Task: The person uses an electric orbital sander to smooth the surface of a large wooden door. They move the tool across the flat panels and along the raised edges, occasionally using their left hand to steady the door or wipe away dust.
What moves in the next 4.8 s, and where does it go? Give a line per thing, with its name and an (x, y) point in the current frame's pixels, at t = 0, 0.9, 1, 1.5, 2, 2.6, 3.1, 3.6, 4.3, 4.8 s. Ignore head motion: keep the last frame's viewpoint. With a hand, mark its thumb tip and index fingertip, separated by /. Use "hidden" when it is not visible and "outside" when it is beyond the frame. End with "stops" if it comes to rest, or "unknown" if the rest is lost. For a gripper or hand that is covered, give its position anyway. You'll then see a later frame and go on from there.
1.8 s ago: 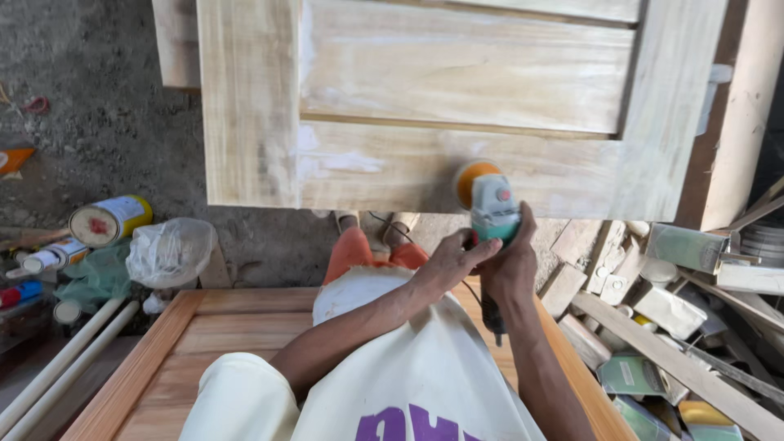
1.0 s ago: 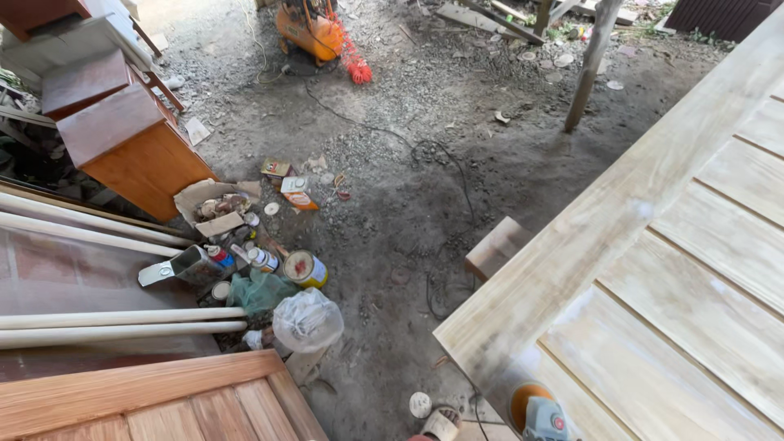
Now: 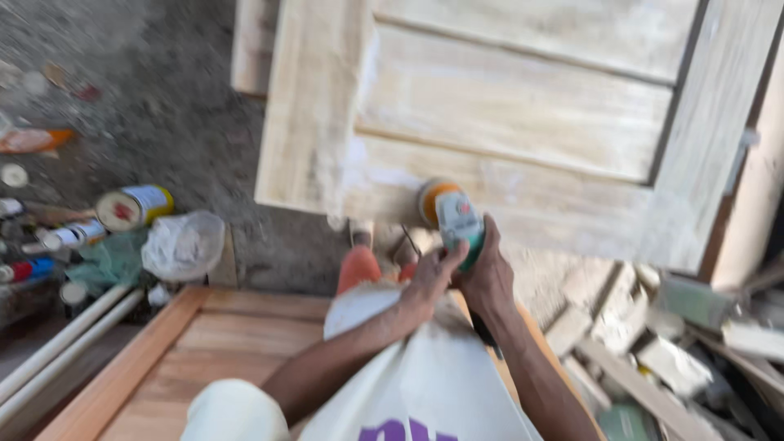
green and grey electric sander with orange disc: (459, 227) (367, 221) (376, 221) (486, 244) (363, 212) (355, 202) (458, 245) (545, 269) (640, 288) (576, 276)
left hand: (463, 247)/(465, 255) (371, 235)/(385, 235) (379, 235)/(393, 233) (486, 258)/(477, 269) (363, 226)/(378, 231) (354, 216)/(370, 212) (461, 261)/(465, 267) (556, 286)/(540, 292) (653, 307)/(613, 323) (583, 291)/(561, 296)
right hand: (447, 280)/(494, 222) (371, 267)/(398, 208) (376, 270)/(405, 209) (464, 265)/(509, 239) (361, 261)/(395, 202) (351, 255)/(388, 197) (439, 282)/(488, 242) (525, 295)/(573, 270) (625, 300)/(667, 296) (547, 300)/(601, 287)

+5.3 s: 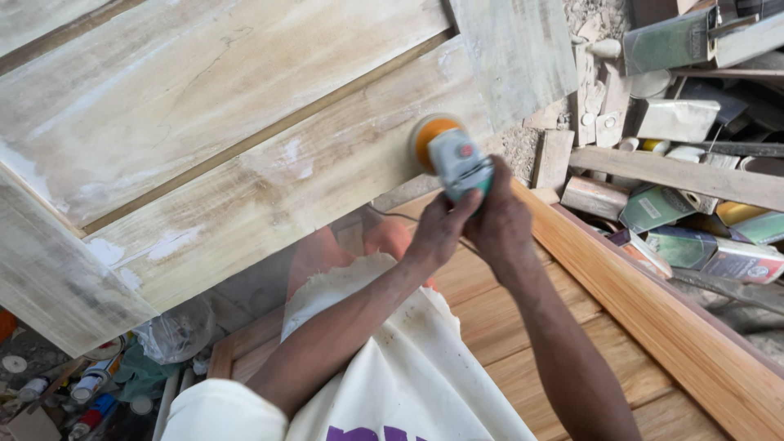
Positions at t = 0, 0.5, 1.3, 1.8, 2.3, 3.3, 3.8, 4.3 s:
green and grey electric sander with orange disc: (463, 169) (457, 157) (140, 311) (288, 257) (395, 193) (398, 175) (162, 280) (158, 270)
left hand: (475, 193)/(475, 194) (468, 184)/(457, 206) (143, 341)/(188, 303) (288, 294)/(323, 264) (407, 220)/(418, 219) (400, 207)/(411, 218) (164, 311)/(214, 281) (154, 304)/(201, 268)
right hand: (457, 205)/(496, 157) (440, 192)/(488, 152) (179, 351)/(164, 285) (303, 302)/(315, 241) (392, 229)/(420, 180) (387, 212)/(424, 168) (196, 325)/(179, 255) (185, 316)/(166, 250)

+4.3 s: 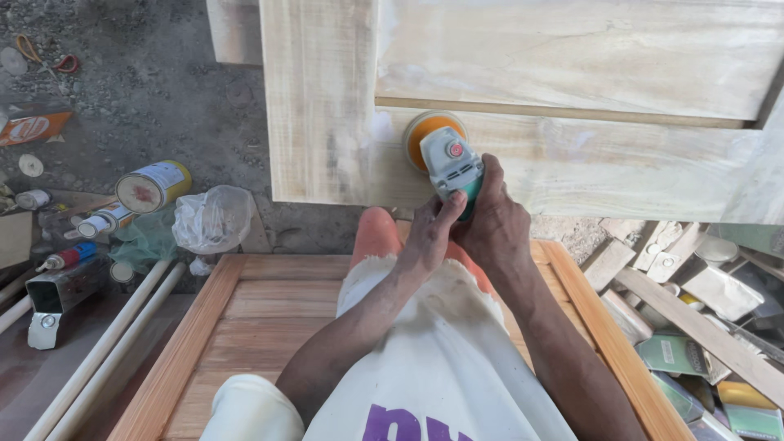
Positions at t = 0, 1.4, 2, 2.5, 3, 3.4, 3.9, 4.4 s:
green and grey electric sander with orange disc: (453, 168) (618, 188) (721, 182) (748, 177) (570, 169) (407, 145) (410, 142) (429, 152)
left hand: (454, 194)/(465, 187) (631, 213)/(611, 219) (735, 209)/(689, 223) (769, 199)/(709, 218) (580, 197)/(561, 208) (412, 176)/(423, 177) (428, 170)/(445, 168) (432, 179)/(440, 180)
right hand: (440, 219)/(486, 155) (593, 224)/(655, 188) (690, 210)/(755, 188) (708, 202)/(773, 192) (544, 209)/(607, 174) (405, 204)/(447, 138) (418, 206)/(452, 138) (423, 217)/(467, 142)

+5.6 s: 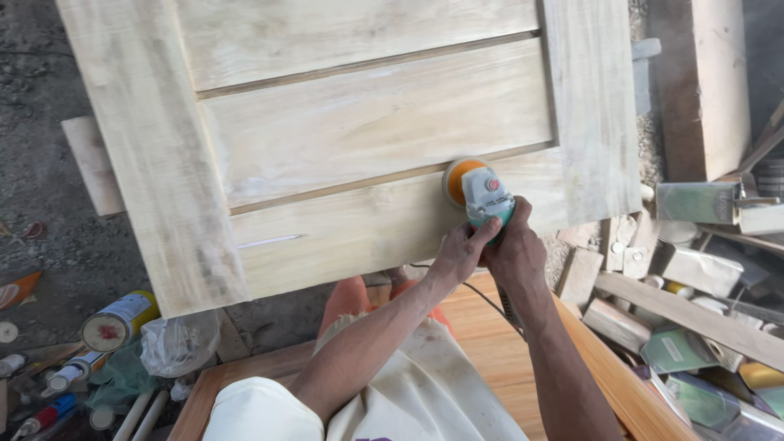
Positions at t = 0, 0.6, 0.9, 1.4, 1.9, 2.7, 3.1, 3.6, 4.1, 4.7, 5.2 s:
green and grey electric sander with orange disc: (488, 202) (567, 179) (549, 195) (330, 237) (261, 257) (557, 212) (500, 218) (313, 249) (255, 292) (238, 287) (356, 279)
left hand: (496, 219)/(492, 239) (579, 196)/(559, 225) (560, 209)/(541, 231) (326, 263)/(351, 251) (257, 289)/(290, 270) (340, 256)/(304, 215) (367, 263)/(358, 225) (209, 261)/(191, 231) (148, 258)/(108, 239) (125, 247)/(127, 232) (147, 257)/(94, 243)
right hand: (475, 239)/(516, 199) (551, 206)/(593, 187) (525, 220)/(576, 203) (328, 293)/(364, 230) (285, 304)/(293, 244) (531, 242)/(583, 216) (478, 254)/(525, 224) (314, 292)/(344, 240) (279, 328)/(286, 277) (252, 324)/(265, 271) (353, 317)/(380, 270)

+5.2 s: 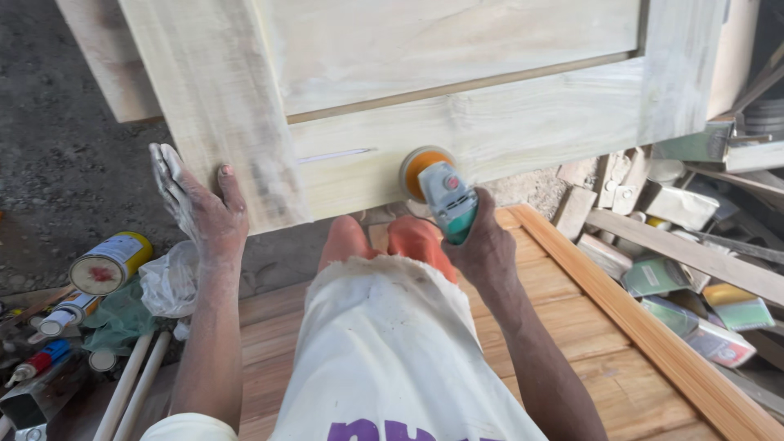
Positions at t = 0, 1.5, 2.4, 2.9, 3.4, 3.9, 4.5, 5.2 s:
green and grey electric sander with orange disc: (451, 198) (581, 138) (554, 137) (321, 176) (468, 141) (620, 120) (633, 142) (320, 211)
left hand: (227, 167)/(165, 148) (511, 165)/(495, 112) (518, 183)/(519, 184) (333, 208)/(350, 193) (473, 176)/(477, 177) (585, 176)/(567, 154) (329, 177)/(280, 153) (346, 247)/(343, 224)
right hand: (445, 238)/(479, 189) (564, 175)/(612, 137) (532, 167)/(582, 135) (349, 233)/(355, 162) (460, 199)/(500, 137) (597, 152)/(649, 122) (599, 170)/(661, 142) (351, 259)/(353, 190)

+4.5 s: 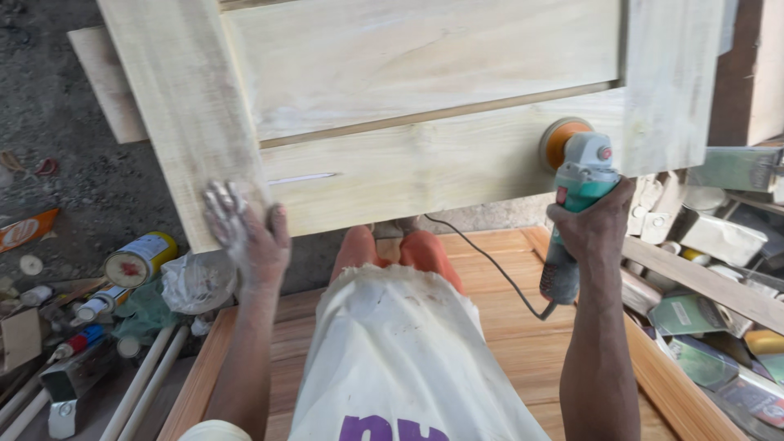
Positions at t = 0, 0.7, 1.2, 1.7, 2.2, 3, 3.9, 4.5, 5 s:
green and grey electric sander with orange disc: (586, 175) (268, 236) (309, 221) (337, 234) (517, 202) (583, 170) (395, 81) (533, 62) (619, 50)
left hand: (282, 203)/(236, 181) (287, 271)/(295, 248) (333, 255)/(343, 243) (355, 270)/(363, 257) (527, 239)/(520, 239) (322, 184)/(263, 165) (410, 113)/(409, 130) (556, 89)/(534, 114) (648, 69)/(613, 99)
right hand: (553, 202)/(613, 177) (296, 282)/(294, 218) (315, 269)/(332, 207) (347, 277)/(370, 222) (501, 242)/(547, 202) (561, 205)/(614, 174) (391, 119)/(428, 59) (526, 96)/(567, 49) (604, 82)/(654, 40)

